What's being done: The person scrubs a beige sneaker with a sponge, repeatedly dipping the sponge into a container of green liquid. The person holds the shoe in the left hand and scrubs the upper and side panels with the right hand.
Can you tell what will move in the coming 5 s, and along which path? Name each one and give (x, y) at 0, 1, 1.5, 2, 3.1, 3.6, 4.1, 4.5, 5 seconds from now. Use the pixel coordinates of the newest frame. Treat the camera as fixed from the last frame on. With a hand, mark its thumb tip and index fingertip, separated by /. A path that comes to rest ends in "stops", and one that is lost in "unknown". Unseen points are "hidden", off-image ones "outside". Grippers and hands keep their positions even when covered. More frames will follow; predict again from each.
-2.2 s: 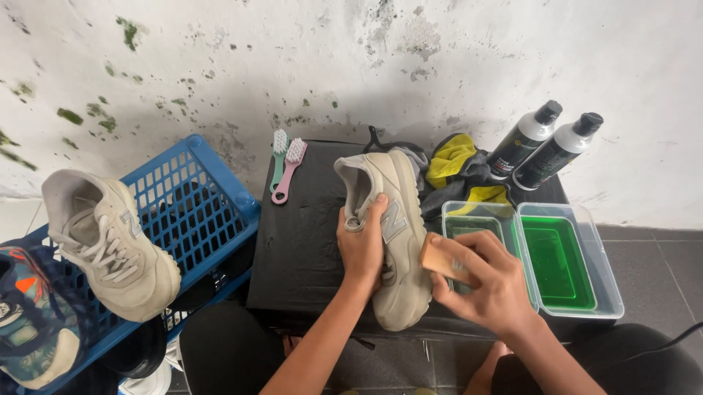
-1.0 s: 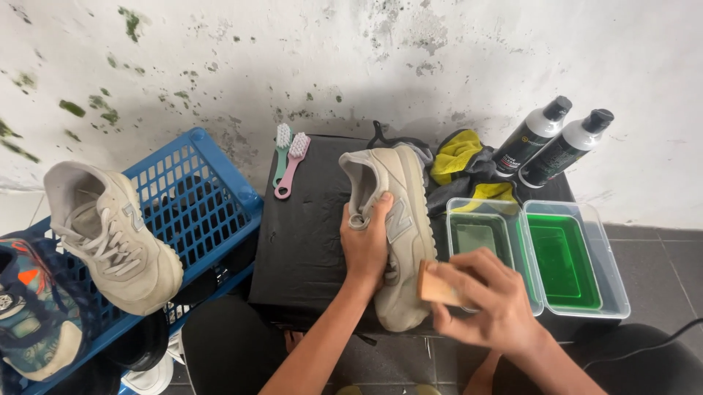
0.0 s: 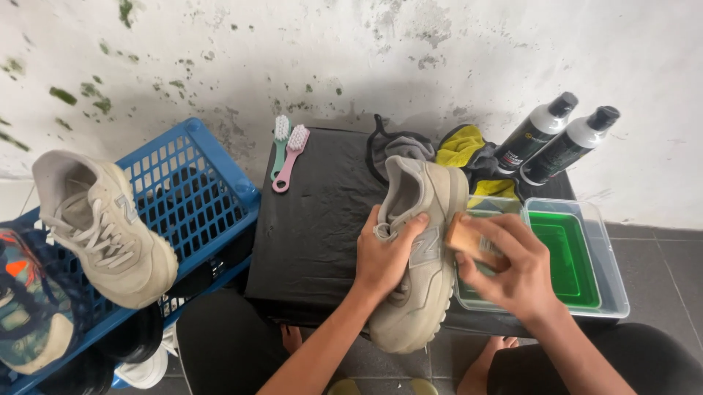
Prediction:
beige sneaker: (421, 252) (415, 251) (432, 270) (425, 267) (411, 258) (421, 265) (400, 247) (412, 255) (391, 240)
wooden scrub brush: (476, 242) (466, 262) (518, 200) (511, 224) (457, 290) (488, 257) (443, 306) (471, 259) (445, 299)
left hand: (434, 210)/(407, 208) (421, 222)/(411, 220) (446, 246)/(435, 233) (442, 244)/(429, 235) (421, 228)/(410, 226) (435, 239)/(424, 233) (404, 215)/(395, 215) (416, 223)/(405, 221) (384, 201)/(337, 202)
right hand: (457, 252)/(462, 222) (452, 277)/(462, 241) (500, 208)/(510, 178) (497, 233)/(504, 203) (442, 305)/(450, 268) (470, 269)/(482, 238) (430, 319)/(437, 284) (454, 270)/(465, 239) (431, 316)/(439, 280)

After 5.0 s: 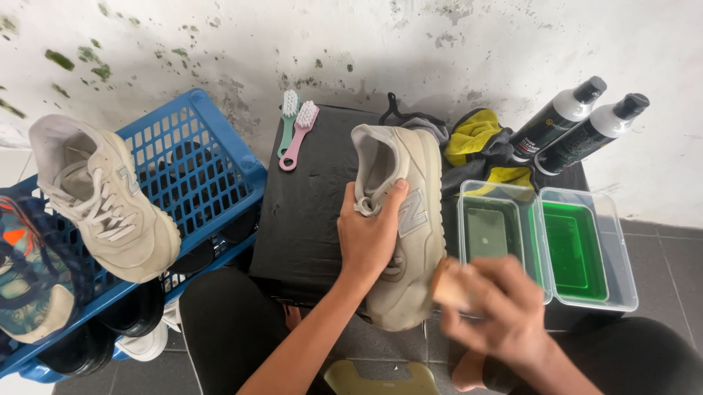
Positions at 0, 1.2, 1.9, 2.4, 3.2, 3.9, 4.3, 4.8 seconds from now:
beige sneaker: (404, 225) (417, 230) (415, 230) (402, 222) (402, 226) (392, 217) (390, 216) (396, 218)
wooden scrub brush: (459, 287) (462, 280) (465, 280) (437, 331) (466, 270) (452, 290) (450, 293) (438, 323)
left hand: (401, 184)/(348, 183) (415, 193)/(405, 193) (414, 190)/(363, 184) (398, 184)/(348, 184) (396, 183)/(347, 186) (378, 174)/(335, 184) (376, 174)/(332, 183) (383, 174)/(339, 184)
right hand: (443, 304)/(454, 269) (445, 297)/(452, 262) (449, 292)/(456, 261) (423, 344)/(425, 318) (447, 283)/(460, 252) (432, 300)/(445, 272) (435, 307)/(446, 276) (420, 345)/(432, 307)

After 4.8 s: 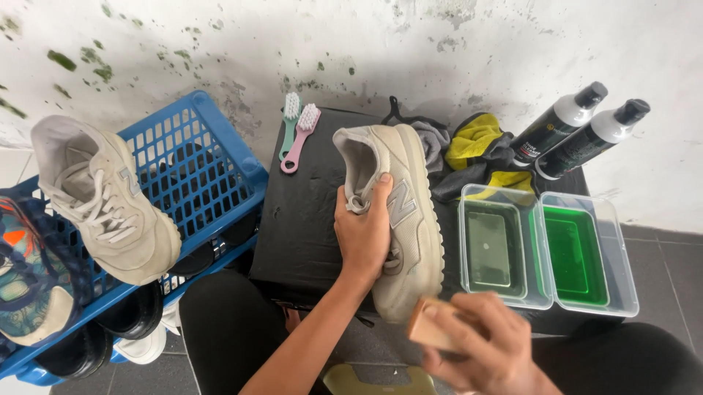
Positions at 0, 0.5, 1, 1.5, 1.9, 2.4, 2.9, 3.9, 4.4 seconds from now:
beige sneaker: (398, 221) (401, 223) (398, 222) (402, 223) (403, 224) (408, 227) (419, 233) (438, 261) (436, 266)
wooden scrub brush: (439, 327) (436, 340) (435, 335) (453, 300) (457, 303) (448, 327) (451, 328) (536, 211) (540, 210)
left hand: (386, 177)/(341, 186) (392, 182)/(345, 188) (388, 181)/(344, 188) (394, 182)/(348, 187) (393, 182)/(349, 186) (403, 188)/(356, 188) (420, 199)/(412, 195) (455, 236)/(437, 231) (457, 245)/(439, 231)
right hand: (421, 349)/(434, 310) (419, 357)/(425, 326) (421, 350)/(429, 319) (435, 313)/(447, 282) (441, 319)/(449, 283) (437, 345)/(440, 310) (436, 343)/(437, 315) (514, 219)/(535, 187) (520, 222)/(537, 190)

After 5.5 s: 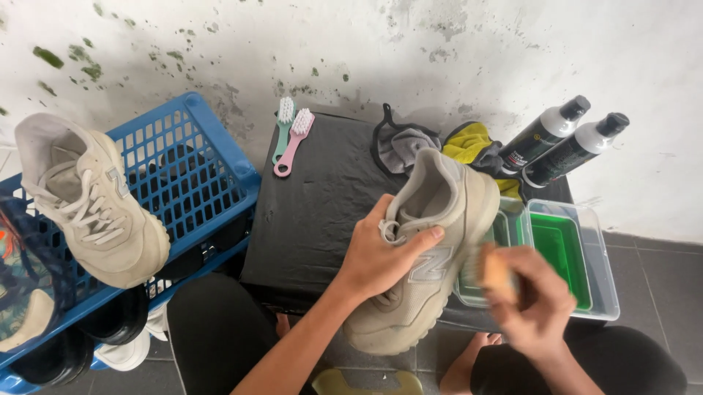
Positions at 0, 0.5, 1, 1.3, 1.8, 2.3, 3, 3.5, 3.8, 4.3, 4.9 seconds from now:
beige sneaker: (425, 256) (416, 224) (438, 238) (440, 232) (401, 269) (399, 274) (398, 272) (402, 278) (401, 286) (406, 288) (413, 288)
wooden scrub brush: (498, 276) (563, 255) (523, 250) (518, 238) (593, 229) (570, 238) (592, 239) (503, 219) (490, 214) (498, 217) (508, 212)
left hand: (440, 232)/(427, 215) (410, 229)/(397, 184) (408, 253)/(420, 210) (426, 240)/(413, 209) (421, 224)/(407, 243) (429, 209)/(381, 253) (437, 222)/(391, 213) (439, 223)/(417, 204) (454, 232)/(406, 204) (452, 237)/(428, 233) (455, 238)/(435, 219)
right hand: (492, 289)/(499, 259) (578, 253)/(543, 224) (474, 284)/(491, 216) (474, 248)/(502, 199) (598, 207)/(592, 204) (548, 235)/(557, 230) (601, 225)/(596, 224) (503, 218)/(494, 197) (467, 214)/(472, 194) (479, 227)/(484, 195) (492, 226)/(505, 191)

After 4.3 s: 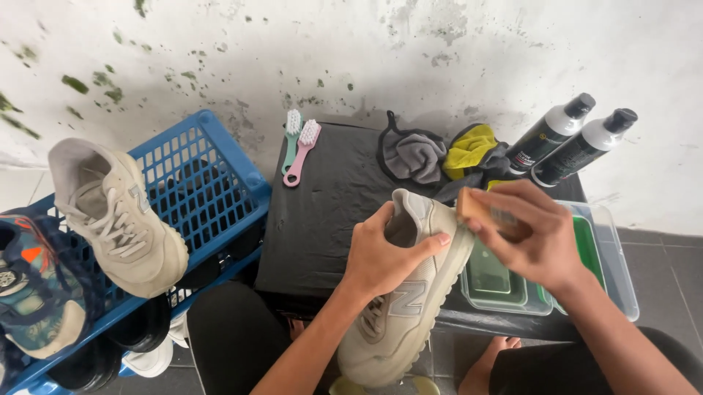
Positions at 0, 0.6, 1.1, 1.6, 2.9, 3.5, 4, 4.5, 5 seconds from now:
beige sneaker: (402, 287) (408, 288) (401, 284) (399, 279) (396, 273) (399, 280) (401, 277) (383, 263) (390, 266)
wooden scrub brush: (490, 215) (498, 210) (487, 216) (457, 274) (451, 250) (469, 217) (462, 235) (433, 318) (438, 281)
left hand: (444, 237)/(422, 234) (445, 237)/(428, 220) (436, 231)/(421, 213) (443, 217)/(406, 212) (426, 205)/(393, 204) (439, 216)/(404, 212) (420, 207)/(406, 220) (393, 190)/(379, 216) (401, 195)/(393, 209)
right hand: (472, 226)/(475, 194) (483, 225)/(494, 189) (467, 232)/(481, 198) (440, 287)/(447, 261) (433, 264)/(442, 234) (450, 226)/(460, 201) (441, 255)/(454, 223) (415, 343)/(423, 300) (422, 304)/(432, 261)

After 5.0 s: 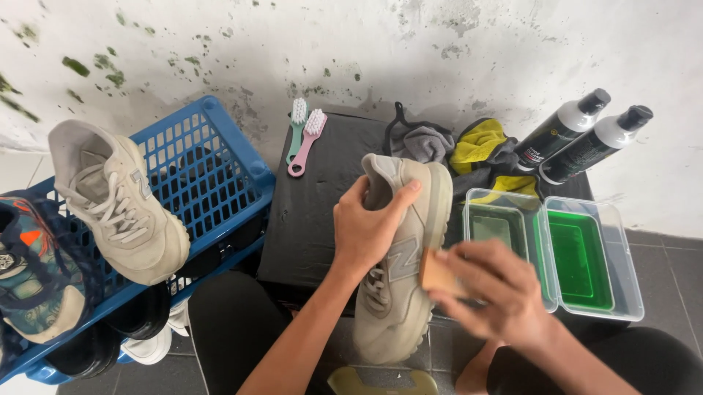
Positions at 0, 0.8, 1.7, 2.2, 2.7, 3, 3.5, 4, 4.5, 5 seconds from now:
beige sneaker: (400, 258) (390, 239) (393, 235) (406, 239) (405, 234) (402, 229) (407, 230) (421, 223) (423, 220) (423, 218)
wooden scrub brush: (448, 274) (433, 334) (453, 298) (469, 307) (468, 311) (447, 353) (463, 311) (479, 228) (477, 202) (475, 219)
left hand: (414, 186)/(404, 200) (387, 165)/(384, 181) (380, 158)/(383, 172) (396, 162)/(394, 171) (394, 159)/(381, 162) (388, 154)/(380, 161) (398, 153)/(389, 155) (442, 131)/(393, 146) (461, 135)/(413, 146) (460, 134)/(420, 146)
right hand: (431, 297)/(443, 254) (413, 360)/(425, 321) (434, 317)/(449, 285) (446, 327)/(462, 294) (446, 328)/(461, 298) (430, 378)/(434, 348) (441, 336)/(450, 294) (457, 246)/(465, 216) (458, 214)/(465, 192) (453, 236)/(460, 209)

